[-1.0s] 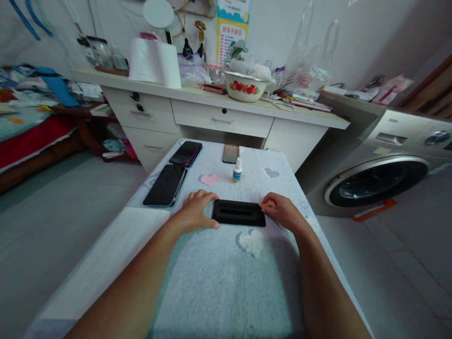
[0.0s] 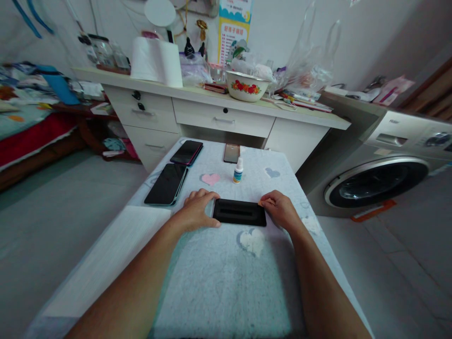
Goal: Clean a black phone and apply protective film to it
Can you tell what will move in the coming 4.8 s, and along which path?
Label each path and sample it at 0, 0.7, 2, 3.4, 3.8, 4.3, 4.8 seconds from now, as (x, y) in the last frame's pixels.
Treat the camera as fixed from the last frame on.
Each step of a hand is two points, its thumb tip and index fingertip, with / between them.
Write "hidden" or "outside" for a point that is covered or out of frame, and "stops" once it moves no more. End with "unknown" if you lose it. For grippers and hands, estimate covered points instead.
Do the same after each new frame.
small orange wipe: (261, 202) (261, 220) (257, 204) (262, 228) (265, 218) (260, 204) (253, 206)
right hand: (263, 202)/(261, 202) (265, 220)/(263, 220) (260, 202)/(256, 204) (266, 229)/(263, 230) (270, 219)/(266, 219) (263, 203)/(260, 204) (257, 206)/(253, 207)

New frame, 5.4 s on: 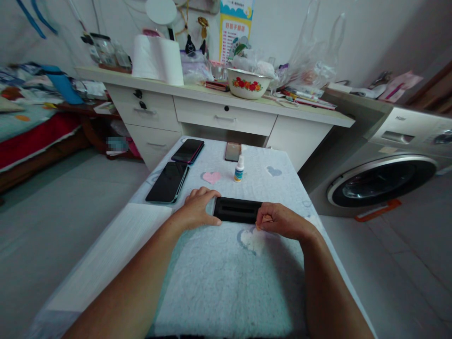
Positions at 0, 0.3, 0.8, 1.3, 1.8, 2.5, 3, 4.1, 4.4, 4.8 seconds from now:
small orange wipe: (258, 227) (257, 212) (256, 198) (253, 215) (254, 221) (253, 199) (247, 215) (248, 199) (244, 209) (246, 225)
right hand: (263, 226)/(260, 228) (262, 211)/(257, 212) (258, 198)/(255, 199) (257, 215)/(253, 217) (260, 219)/(254, 222) (255, 199)/(253, 200) (252, 214)/(248, 216) (251, 199)/(249, 200) (249, 209)/(244, 210) (252, 223)/(246, 227)

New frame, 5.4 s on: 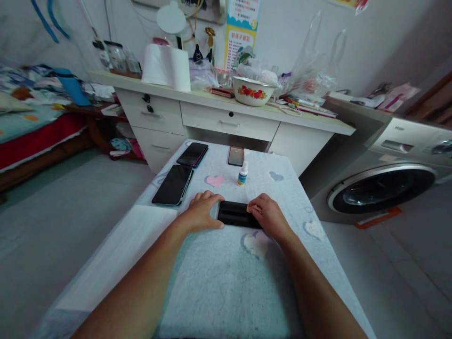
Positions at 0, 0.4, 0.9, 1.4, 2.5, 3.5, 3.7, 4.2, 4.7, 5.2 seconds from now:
small orange wipe: (249, 209) (247, 204) (242, 212) (242, 226) (237, 221) (239, 203) (237, 203) (231, 212) (238, 201) (227, 214)
right hand: (252, 209)/(248, 211) (249, 203)/(248, 204) (245, 211)/(242, 213) (246, 224)/(242, 227) (241, 220)/(237, 222) (240, 202)/(239, 204) (238, 202)/(238, 203) (234, 211)/(232, 212) (238, 201)/(238, 201) (228, 214)/(228, 215)

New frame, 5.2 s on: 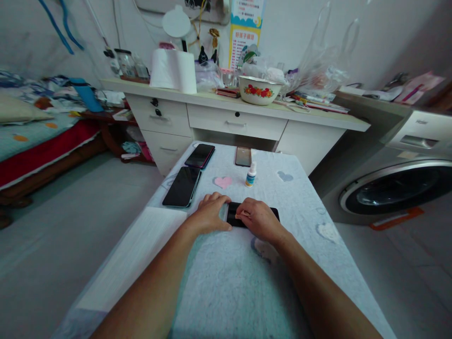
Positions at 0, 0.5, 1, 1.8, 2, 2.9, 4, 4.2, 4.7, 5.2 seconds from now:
small orange wipe: (237, 216) (240, 206) (228, 203) (230, 203) (230, 203) (238, 226) (260, 228) (268, 230) (279, 228) (278, 207)
right hand: (239, 215)/(238, 216) (242, 206)/(241, 207) (231, 203)/(230, 204) (231, 204)/(231, 203) (232, 203)/(231, 204) (242, 226)/(239, 229) (266, 227)/(261, 230) (275, 228)/(269, 231) (289, 229)/(282, 231) (281, 207)/(280, 208)

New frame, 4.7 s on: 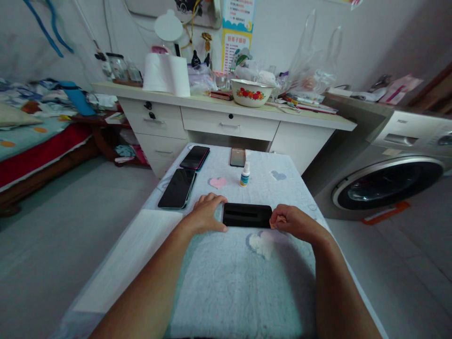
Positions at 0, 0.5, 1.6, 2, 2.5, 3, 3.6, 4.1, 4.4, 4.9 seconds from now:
small orange wipe: (271, 225) (270, 205) (270, 206) (271, 202) (273, 196) (274, 198) (274, 197) (261, 200) (275, 196) (255, 203)
left hand: (224, 231)/(227, 204) (226, 231)/(227, 203) (226, 230)/(228, 207) (227, 230)/(228, 206) (228, 224)/(230, 203) (226, 212)/(229, 201) (227, 206)/(227, 205) (229, 211)/(231, 209) stops
right hand: (280, 226)/(274, 227) (273, 204)/(272, 206) (272, 206)/(270, 206) (272, 202)/(271, 203) (275, 197)/(273, 195) (275, 199)/(274, 198) (275, 197)/(273, 196) (267, 201)/(262, 198) (277, 197)/(274, 196) (260, 203)/(254, 201)

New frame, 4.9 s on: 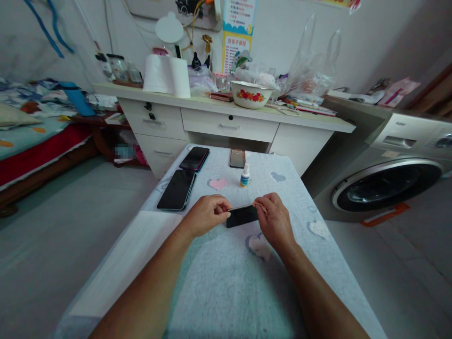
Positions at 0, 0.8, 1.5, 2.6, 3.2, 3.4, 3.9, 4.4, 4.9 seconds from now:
small orange wipe: (254, 204) (245, 207) (262, 203) (246, 209) (232, 215) (237, 213) (238, 213) (237, 213) (242, 211)
right hand: (260, 205)/(253, 203) (250, 211)/(242, 205) (266, 206)/(260, 203) (252, 214)/(245, 208) (241, 221)/(230, 214) (245, 218)/(236, 211) (244, 218)/(235, 212) (244, 218)/(235, 212) (247, 215)/(241, 212)

